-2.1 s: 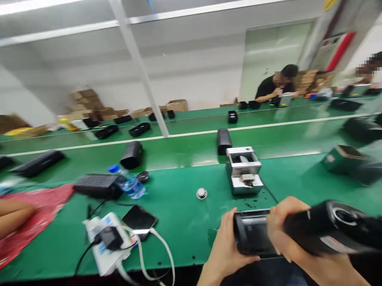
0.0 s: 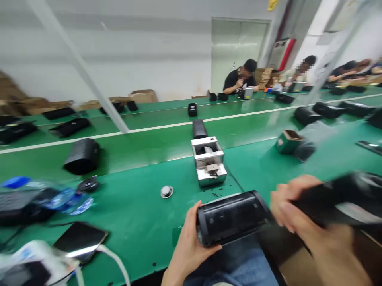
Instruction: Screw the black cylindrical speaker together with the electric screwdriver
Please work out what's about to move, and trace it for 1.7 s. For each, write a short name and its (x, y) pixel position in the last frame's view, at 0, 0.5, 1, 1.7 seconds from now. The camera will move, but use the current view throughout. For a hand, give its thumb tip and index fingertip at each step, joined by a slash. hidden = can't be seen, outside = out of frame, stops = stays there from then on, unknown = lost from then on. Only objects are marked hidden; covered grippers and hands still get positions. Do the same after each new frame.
black electric screwdriver: hidden hidden (317, 177) (234, 125)
left hand: (218, 243)/(201, 201) (231, 261)/(207, 200) (218, 243)/(203, 200) (215, 241)/(203, 200)

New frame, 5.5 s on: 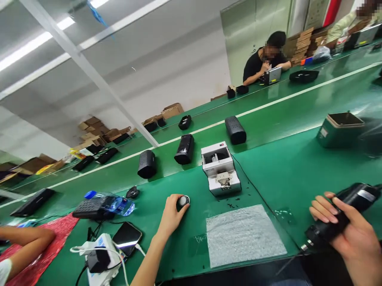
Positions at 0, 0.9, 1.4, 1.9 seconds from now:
black electric screwdriver: (340, 213) (346, 216) stops
small round silver speaker driver: (183, 202) (216, 221) (235, 206) (216, 203)
left hand: (189, 205)/(186, 199) (218, 225)/(217, 224) (237, 213)/(237, 199) (217, 206)/(217, 197)

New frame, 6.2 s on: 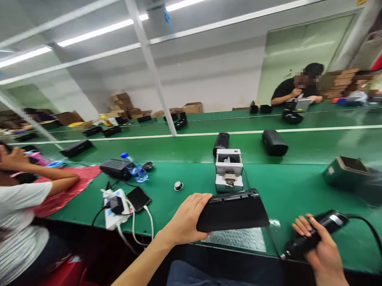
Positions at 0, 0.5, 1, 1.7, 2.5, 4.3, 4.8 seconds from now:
black electric screwdriver: (315, 234) (332, 242) (323, 176) (240, 142) (242, 140) (206, 168) (209, 166)
black cylindrical speaker: (233, 211) (236, 225) (236, 230) (239, 233) (239, 235) (238, 229) (240, 229)
left hand: (206, 231)/(214, 197) (209, 234)/(219, 217) (213, 244)/(205, 199) (219, 250)/(210, 201) (218, 251)/(210, 202) (222, 246)/(216, 204) (219, 246)/(216, 206)
right hand: (314, 214)/(315, 221) (327, 224)/(320, 226) (319, 152)/(349, 153) (224, 141)/(232, 146) (224, 138)/(233, 141) (189, 174)/(192, 175) (188, 176)/(195, 175)

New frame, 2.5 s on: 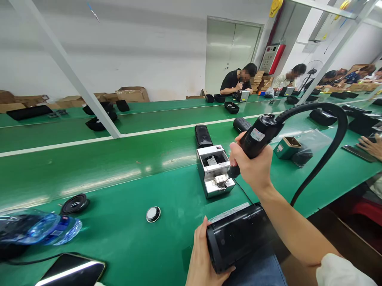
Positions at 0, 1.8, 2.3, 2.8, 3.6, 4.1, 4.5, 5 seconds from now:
black electric screwdriver: (254, 141) (221, 196) (220, 189) (274, 145) (251, 140) (260, 140) (280, 149) (289, 164)
left hand: (224, 266)/(204, 218) (234, 264)/(212, 217) (231, 265)/(212, 220) (224, 267)/(206, 220) stops
right hand: (228, 142)/(237, 143) (190, 213)/(199, 215) (187, 217)/(200, 210) (241, 145)/(251, 149) (226, 145)/(234, 144) (228, 147)/(238, 150) (242, 158)/(251, 156) (246, 176)/(255, 168)

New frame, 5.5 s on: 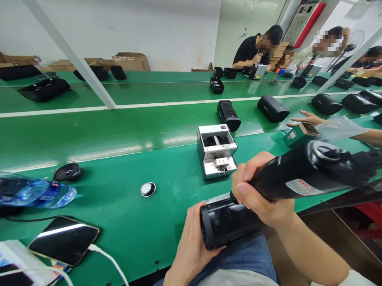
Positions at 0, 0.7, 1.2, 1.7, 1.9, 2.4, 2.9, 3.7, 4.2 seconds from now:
black electric screwdriver: (292, 175) (353, 128) (280, 110) outside outside (298, 176) (307, 159) (302, 116) (315, 121)
right hand: (231, 189)/(246, 180) (275, 129)/(300, 130) (237, 120)/(249, 122) (319, 140)/(343, 134) (305, 148)/(328, 142) (265, 169)/(285, 170) (263, 168)/(277, 164) (248, 117)/(265, 120) (250, 123)/(273, 125)

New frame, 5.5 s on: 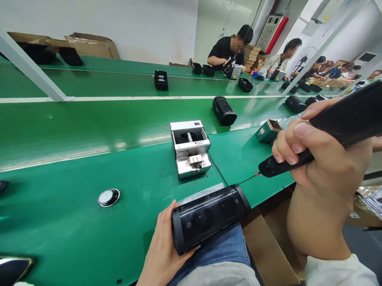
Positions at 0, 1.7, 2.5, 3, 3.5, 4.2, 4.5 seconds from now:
black electric screwdriver: (334, 127) (303, 151) (291, 135) (302, 119) (249, 101) (247, 105) (245, 107)
right hand: (288, 129)/(308, 117) (286, 134)/(305, 126) (297, 116)/(317, 106) (260, 108)/(286, 102) (209, 111)/(220, 108) (203, 119)/(213, 115) (197, 120)/(213, 118)

